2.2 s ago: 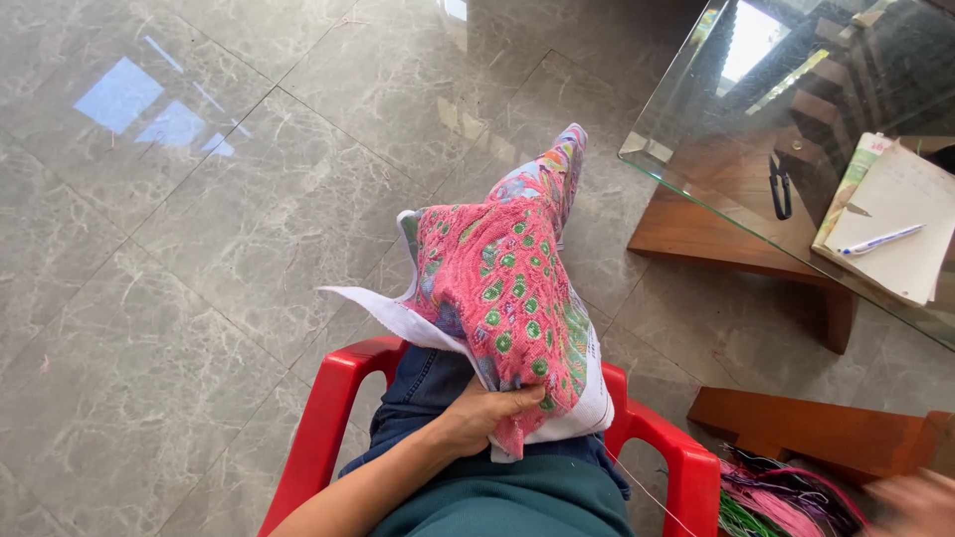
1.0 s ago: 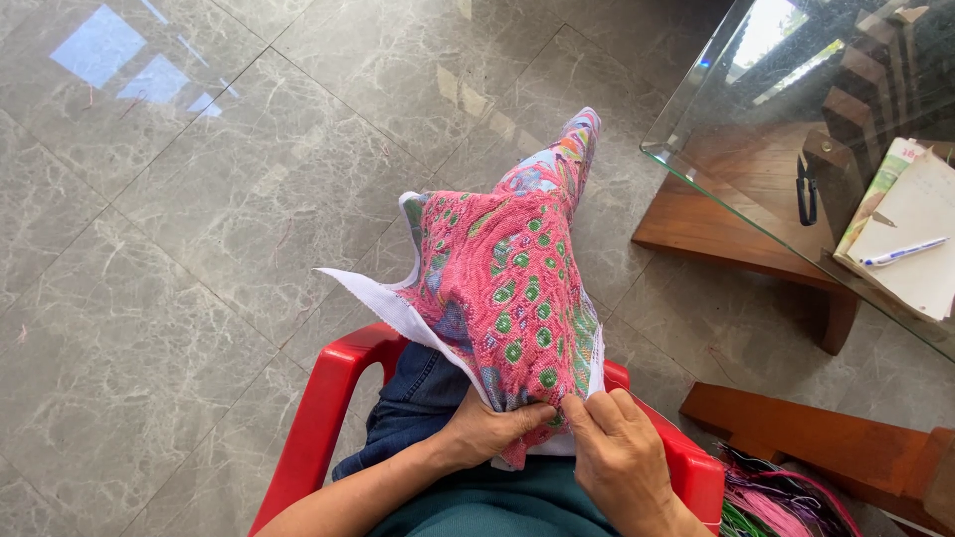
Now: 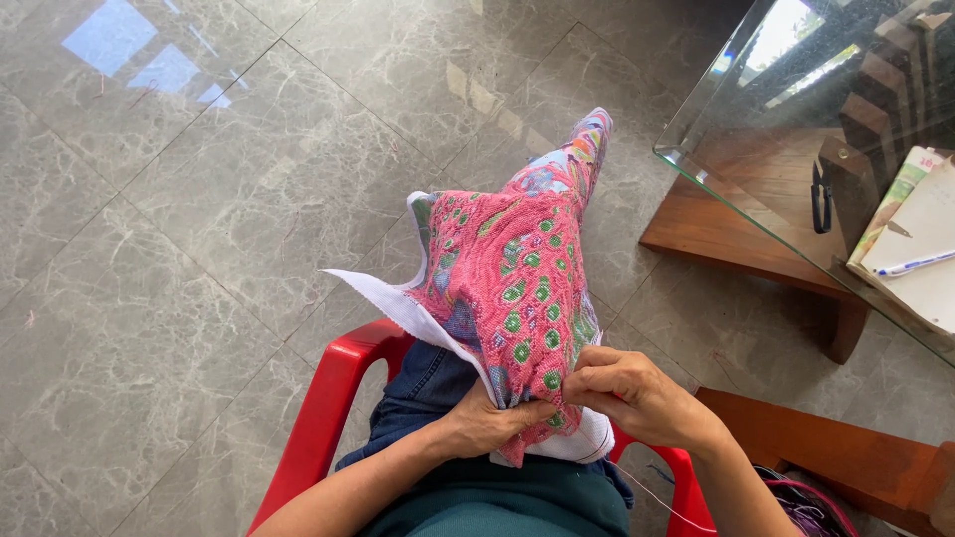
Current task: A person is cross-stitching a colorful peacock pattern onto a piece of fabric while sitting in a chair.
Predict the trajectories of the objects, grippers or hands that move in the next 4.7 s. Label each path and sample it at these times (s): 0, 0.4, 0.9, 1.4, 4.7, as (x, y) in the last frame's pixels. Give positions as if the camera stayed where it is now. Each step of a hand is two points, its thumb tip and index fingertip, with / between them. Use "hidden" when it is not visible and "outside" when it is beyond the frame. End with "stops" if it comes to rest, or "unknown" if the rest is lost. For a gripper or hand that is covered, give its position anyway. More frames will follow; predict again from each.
needle with pink thread: (563, 394) (564, 396) (567, 396) (570, 396) (596, 418)
left hand: (555, 404)/(561, 369) (557, 410)/(563, 385) (563, 425)/(563, 380) (560, 416)/(561, 390) (574, 425)/(552, 411)
right hand: (570, 394)/(565, 407) (570, 400)/(562, 404) (579, 404)/(567, 397) (585, 402)/(574, 402) (603, 454)/(599, 423)

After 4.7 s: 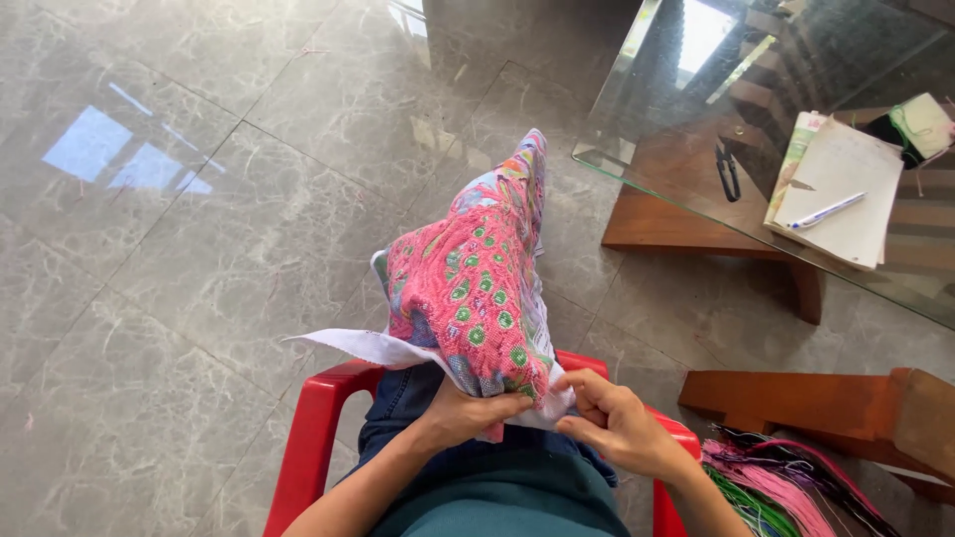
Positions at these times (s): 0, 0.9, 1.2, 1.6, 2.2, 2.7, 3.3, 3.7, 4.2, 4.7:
needle with pink thread: (554, 392) hidden hidden (544, 406) (551, 407) (698, 439) (564, 382) (527, 383) stops
left hand: (533, 401)/(511, 392) (534, 384)/(504, 388) (541, 390)/(533, 390) (526, 392)/(527, 374) (530, 398)/(524, 377) (531, 391)/(523, 363) (520, 393)/(515, 359) (517, 392)/(510, 353) (517, 392)/(510, 351) (520, 393)/(516, 364)

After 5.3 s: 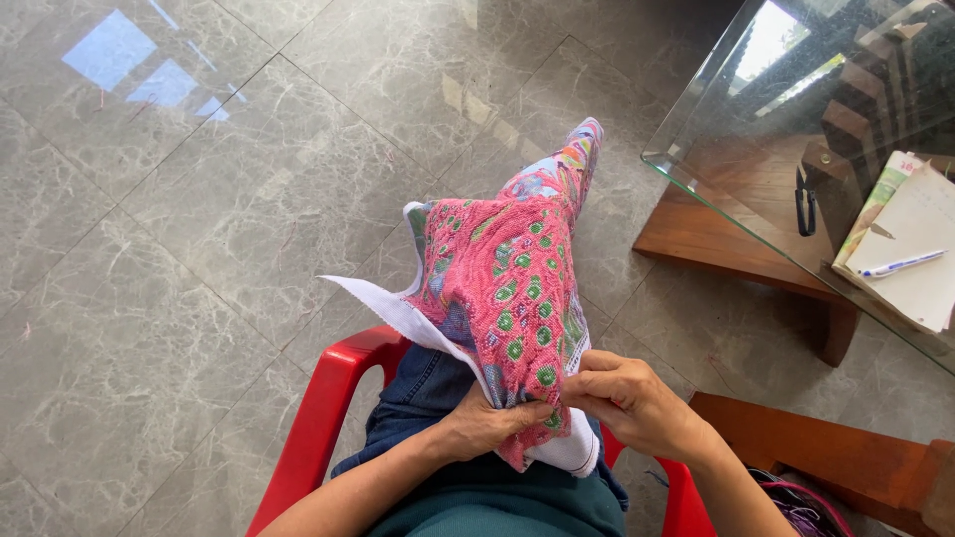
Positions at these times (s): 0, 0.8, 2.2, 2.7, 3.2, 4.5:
needle with pink thread: (560, 391) (567, 395) hidden hidden (671, 428) (589, 396)
left hand: (551, 405)/(553, 384) (562, 424)/(559, 383) (580, 406)/(550, 426) (584, 411)/(573, 394) (576, 411)/(569, 370) (584, 412)/(572, 386)

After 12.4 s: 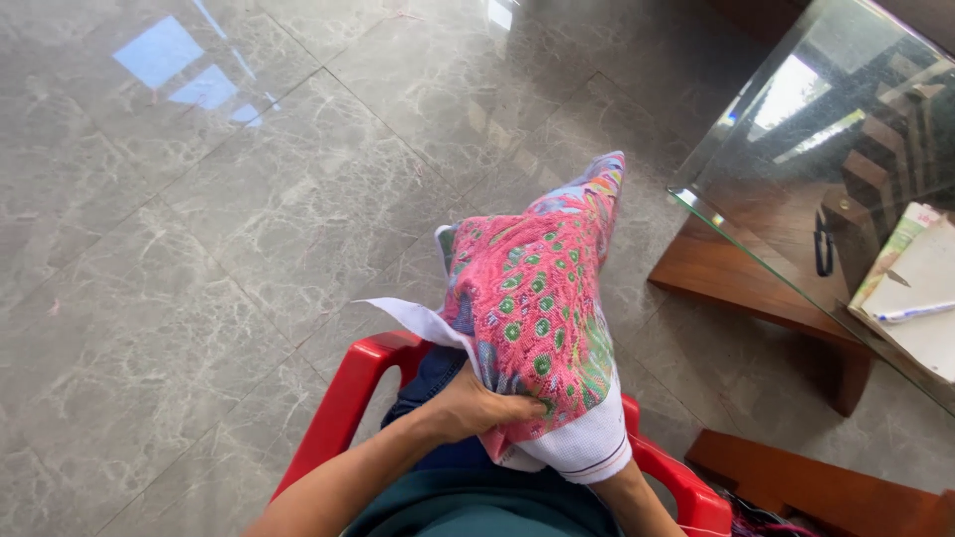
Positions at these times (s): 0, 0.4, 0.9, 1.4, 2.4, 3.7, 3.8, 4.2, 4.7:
needle with pink thread: hidden (567, 398) (562, 376) (698, 363) (557, 347) (588, 363) (536, 377) (518, 378) (518, 375)
left hand: (545, 408)/(532, 334) (515, 411)/(526, 342) (494, 426)/(501, 353) (448, 408)/(461, 380) (458, 363)/(469, 344) (493, 391)/(472, 364) (493, 383)/(484, 364) (499, 379)/(509, 365) (501, 380)/(509, 363)
right hand: (521, 526)/(521, 473) (566, 420)/(566, 392) (594, 352)/(598, 351) (791, 307)/(766, 315) (558, 359)/(559, 327) (596, 369)/(593, 360) (538, 400)/(528, 397) (522, 390)/(520, 372) (521, 386)/(518, 373)

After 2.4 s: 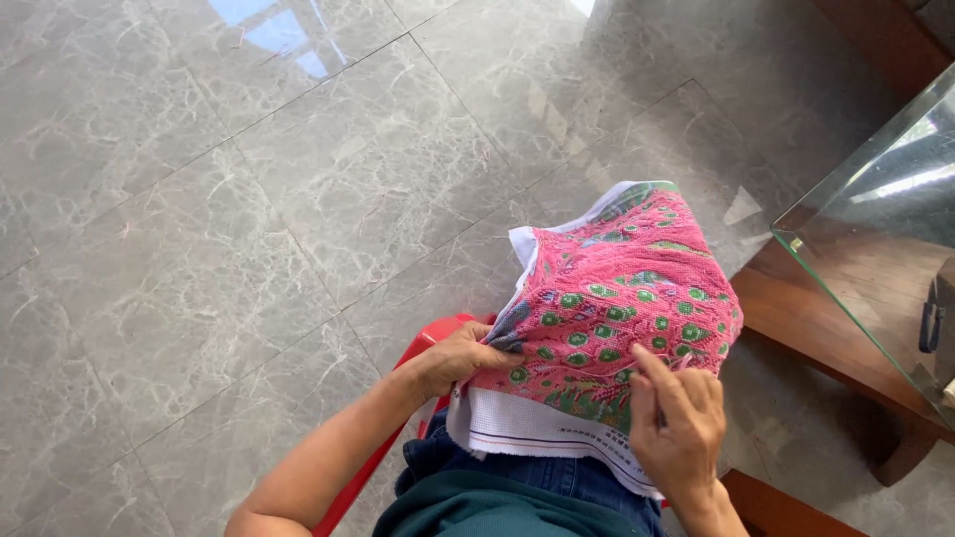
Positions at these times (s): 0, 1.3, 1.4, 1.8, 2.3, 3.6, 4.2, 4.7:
needle with pink thread: (634, 370) (656, 389) (601, 394) (584, 393) (586, 390) (595, 399) (661, 458) hidden
left hand: (524, 365)/(535, 347) (560, 402)/(530, 365) (560, 394)/(543, 368) (567, 391)/(575, 376) (569, 392)/(573, 373) (579, 416)/(586, 395) (573, 410)/(574, 389) (561, 382)/(540, 346)
right hand: (631, 382)/(641, 351) (665, 397)/(663, 387) (599, 417)/(590, 412) (587, 405)/(588, 387) (588, 402)/(587, 388) (594, 407)/(600, 390) (718, 508)/(702, 521) unknown

